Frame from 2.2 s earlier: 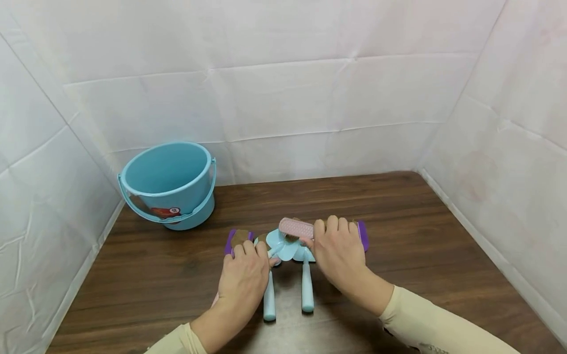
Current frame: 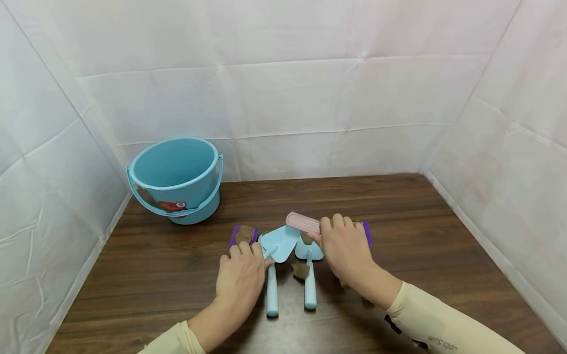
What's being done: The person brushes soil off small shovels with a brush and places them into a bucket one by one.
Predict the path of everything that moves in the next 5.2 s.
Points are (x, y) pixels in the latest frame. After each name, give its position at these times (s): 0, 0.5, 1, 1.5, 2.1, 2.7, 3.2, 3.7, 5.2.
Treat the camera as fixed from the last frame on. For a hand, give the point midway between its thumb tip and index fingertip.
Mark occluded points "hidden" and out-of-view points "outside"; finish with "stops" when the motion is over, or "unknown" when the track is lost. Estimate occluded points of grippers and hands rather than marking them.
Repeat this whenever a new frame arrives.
pink brush: (307, 224) (300, 234) (292, 246) (318, 218) (313, 219) (306, 225) (288, 241) (301, 219) (303, 221)
right hand: (320, 235) (317, 241) (311, 246) (333, 228) (330, 228) (323, 230) (307, 244) (316, 228) (319, 231)

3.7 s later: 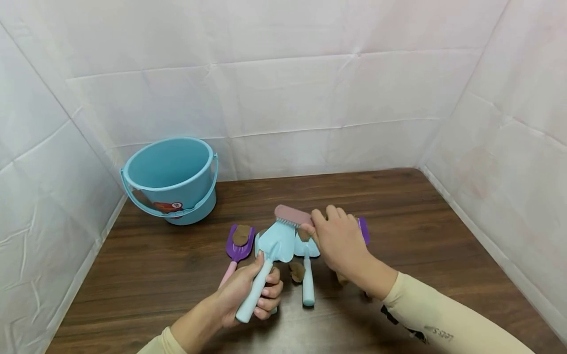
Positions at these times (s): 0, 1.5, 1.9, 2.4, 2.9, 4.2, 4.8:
pink brush: (297, 217) (299, 219) (278, 246) (303, 214) (307, 215) (303, 220) (302, 225)
light blue pointed shovel: (268, 260) (270, 256) (271, 259) (271, 258) (273, 262) (241, 244) (173, 168)
left hand: (269, 262) (269, 260) (274, 258) (270, 261) (270, 266) (237, 250) (173, 181)
right hand: (312, 226) (315, 229) (301, 249) (317, 228) (321, 226) (320, 228) (320, 232)

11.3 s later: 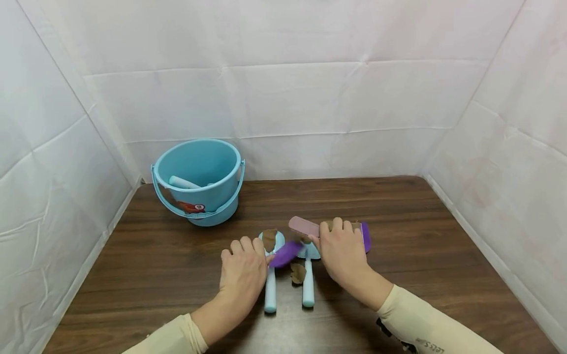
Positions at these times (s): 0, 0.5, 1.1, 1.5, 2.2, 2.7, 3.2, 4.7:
pink brush: (307, 227) (302, 234) (298, 245) (305, 230) (303, 235) (323, 220) (312, 220) (297, 237)
purple shovel with pink handle: (276, 262) (279, 256) (279, 248) (283, 247) (281, 249) (278, 253) (277, 249) (278, 259)
left hand: (266, 253) (266, 244) (263, 253) (269, 255) (267, 258) (265, 263) (273, 259) (278, 267)
right hand: (318, 237) (317, 239) (313, 251) (321, 239) (319, 243) (337, 230) (328, 233) (317, 241)

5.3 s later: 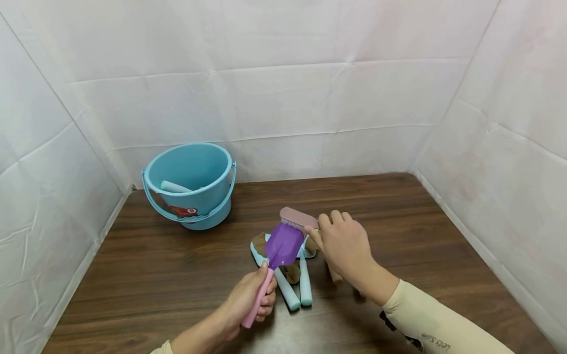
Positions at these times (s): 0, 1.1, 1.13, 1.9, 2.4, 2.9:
pink brush: (302, 219) (288, 241) (286, 244) (311, 220) (309, 224) (309, 228)
purple shovel with pink handle: (274, 265) (271, 259) (270, 259) (263, 267) (247, 255) (188, 187)
left hand: (272, 272) (270, 266) (271, 266) (261, 275) (246, 262) (183, 199)
right hand: (318, 230) (309, 246) (309, 248) (326, 231) stops

